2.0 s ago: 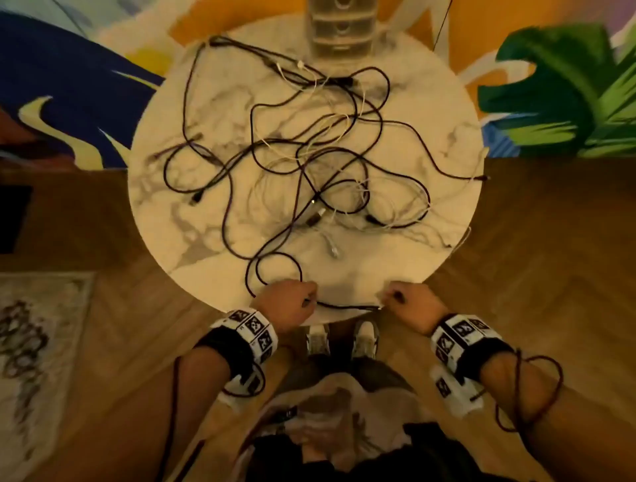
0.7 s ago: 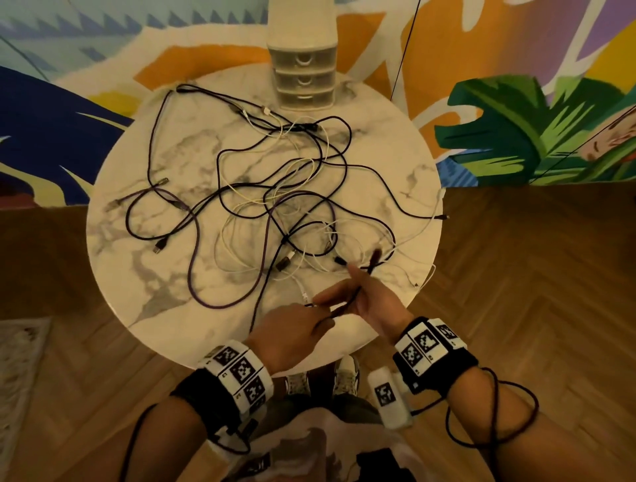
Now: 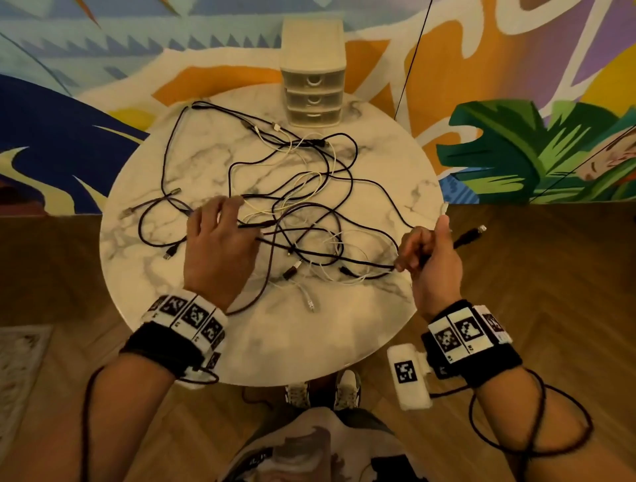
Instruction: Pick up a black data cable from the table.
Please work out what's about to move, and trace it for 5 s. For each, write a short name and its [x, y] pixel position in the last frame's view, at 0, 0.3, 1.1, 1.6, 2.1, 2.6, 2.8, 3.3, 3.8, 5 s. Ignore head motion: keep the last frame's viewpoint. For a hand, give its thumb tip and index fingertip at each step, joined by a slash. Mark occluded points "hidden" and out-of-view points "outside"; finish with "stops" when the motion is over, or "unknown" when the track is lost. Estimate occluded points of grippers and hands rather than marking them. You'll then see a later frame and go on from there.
thick black data cable: [323, 254] [343, 239] [380, 288] [402, 228] [445, 224] [391, 218] [400, 213] [364, 226] [400, 190] [362, 234]
left hand: [254, 243]/[251, 244] [302, 232]/[289, 242] [394, 284]/[379, 284] [306, 253]/[301, 257] [380, 237]/[380, 236] [284, 246]/[281, 250] [299, 226]/[298, 230] [299, 244]/[296, 243] [302, 225]/[301, 223] [254, 216]/[254, 209]
right hand: [442, 217]/[406, 254] [505, 204]/[468, 234] [387, 262]/[363, 304] [537, 200]/[503, 190] [394, 217]/[365, 222] [511, 186]/[451, 195] [465, 214]/[409, 215] [423, 194]/[388, 222] [521, 153]/[468, 163] [398, 197]/[367, 225]

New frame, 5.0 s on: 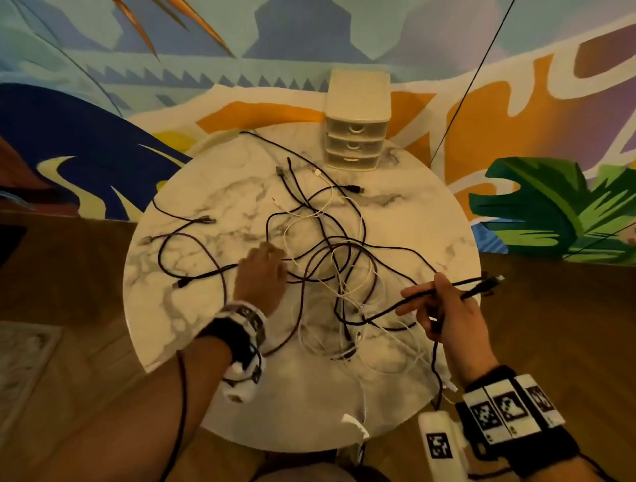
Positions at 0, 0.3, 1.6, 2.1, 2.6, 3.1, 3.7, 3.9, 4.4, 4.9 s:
thick black data cable: [397, 306] [352, 299] [392, 272] [419, 275] [401, 256] [351, 347] [199, 421] [142, 451] outside outside
left hand: [282, 262]/[282, 254] [208, 231]/[196, 219] [370, 266]/[364, 270] [317, 276]/[319, 281] [304, 283]/[309, 289] [330, 363]/[336, 362] outside/[35, 374] outside outside outside
right hand: [442, 273]/[404, 297] [387, 268]/[357, 292] [413, 260]/[381, 257] [483, 257]/[437, 261] [478, 245]/[428, 258] [379, 321]/[336, 354] outside outside [320, 464]/[283, 467] outside

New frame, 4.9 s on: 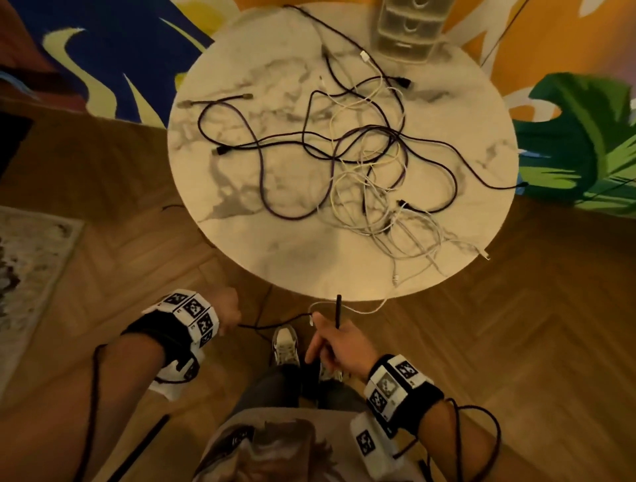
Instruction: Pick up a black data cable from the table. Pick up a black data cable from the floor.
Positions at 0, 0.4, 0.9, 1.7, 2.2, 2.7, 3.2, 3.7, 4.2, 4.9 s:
thick black data cable: [278, 323] [278, 338] [284, 346] [309, 359] [263, 329] [206, 264] [193, 259] [213, 247] [218, 242] [212, 242]
thin black data cable: [174, 206] [174, 206] [174, 206] [174, 206] [174, 206] [174, 206] [174, 206] [174, 206] [222, 229] [218, 227]
left hand: [232, 318]/[230, 319] [257, 331]/[261, 333] [240, 334]/[231, 336] [286, 346]/[288, 349] [234, 316]/[229, 321] [169, 257]/[169, 239] [161, 259]/[163, 262] [200, 246]/[201, 247] [207, 241]/[209, 240] [203, 252]/[207, 254]
right hand: [316, 312]/[308, 360] [307, 302]/[290, 327] [318, 309]/[306, 339] [336, 370]/[331, 390] [310, 327]/[309, 352] [226, 273]/[214, 290] [181, 255]/[173, 279] [215, 246]/[206, 258] [219, 234]/[226, 250] [214, 237]/[217, 251]

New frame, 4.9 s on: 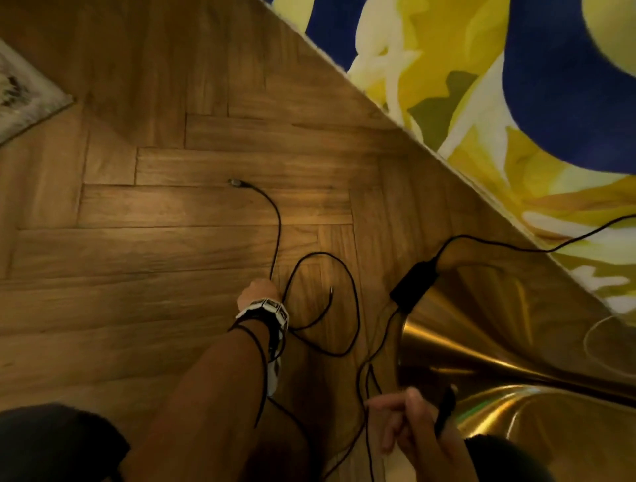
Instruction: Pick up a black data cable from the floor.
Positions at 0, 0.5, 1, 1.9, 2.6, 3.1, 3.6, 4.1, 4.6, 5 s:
thick black data cable: [373, 383] [375, 432] hidden hidden hidden hidden hidden hidden hidden hidden
left hand: [263, 295]/[267, 299] [290, 258]/[283, 249] unknown
right hand: [415, 396]/[364, 404] [391, 388]/[347, 392] unknown

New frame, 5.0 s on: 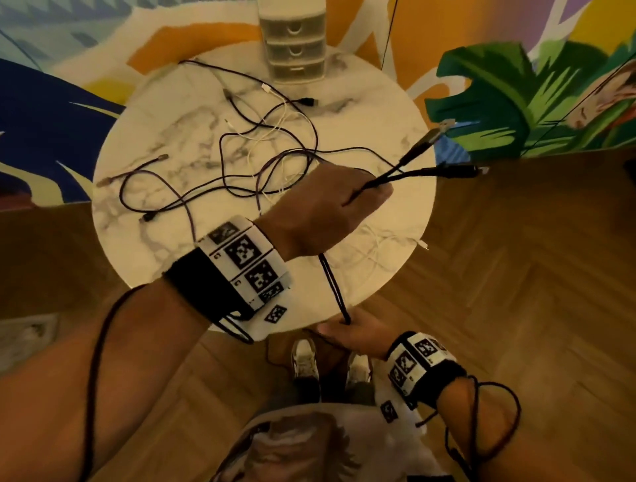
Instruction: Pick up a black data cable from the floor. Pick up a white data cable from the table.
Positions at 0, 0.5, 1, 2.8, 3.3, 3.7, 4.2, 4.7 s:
thick black data cable: [335, 288] [455, 249] [530, 162] [446, 289] [422, 290] [415, 297] [409, 315] [415, 266]
thin black data cable: [331, 288] [453, 250] [528, 163] [441, 293] [411, 297] [400, 302] [402, 320] [410, 268]
white data cable: [347, 287] [347, 287] [347, 287] [347, 287] [347, 287] [343, 289] [387, 248] [393, 268]
left hand: [387, 181]/[353, 210] [529, 143]/[477, 166] [587, 55]/[534, 92] [481, 229]/[490, 220] [416, 195]/[415, 189] [335, 317]/[354, 304] [373, 252]/[365, 252] [350, 279]/[341, 282]
right hand: [316, 327]/[342, 339] [466, 276]/[474, 295] [563, 187]/[539, 207] unknown

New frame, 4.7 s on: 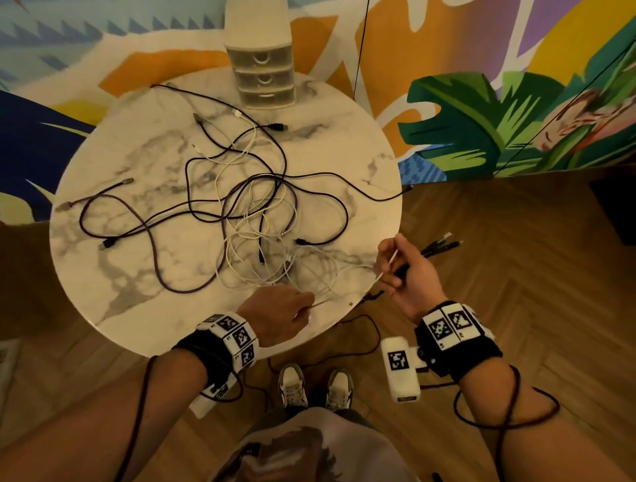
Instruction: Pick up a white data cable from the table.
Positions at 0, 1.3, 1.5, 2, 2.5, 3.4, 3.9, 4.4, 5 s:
thick black data cable: [373, 296] [360, 309] [362, 307] [362, 308] [371, 300] [372, 299] [381, 288] [382, 281] [373, 290]
thin black data cable: [368, 298] [351, 319] [356, 317] [356, 318] [368, 307] [367, 311] [372, 296] [375, 293] [368, 298]
white data cable: [353, 298] [335, 300] [337, 280] [334, 281] [343, 292] [345, 282] [338, 238] [349, 240] [410, 208]
left hand: [311, 309]/[302, 312] [358, 255]/[366, 247] [329, 236]/[330, 229] [335, 234]/[318, 255] [370, 223]/[347, 234] [362, 208]/[365, 189] [287, 229]/[293, 244] [317, 272]/[316, 278] [327, 219]/[332, 218]
right hand: [397, 236]/[380, 250] [349, 251]/[344, 278] [351, 235]/[336, 258] [357, 233]/[337, 255] [344, 243]/[327, 263] [366, 211]/[344, 237] [406, 197]/[391, 240] [401, 187]/[368, 200] [350, 204]/[331, 234]

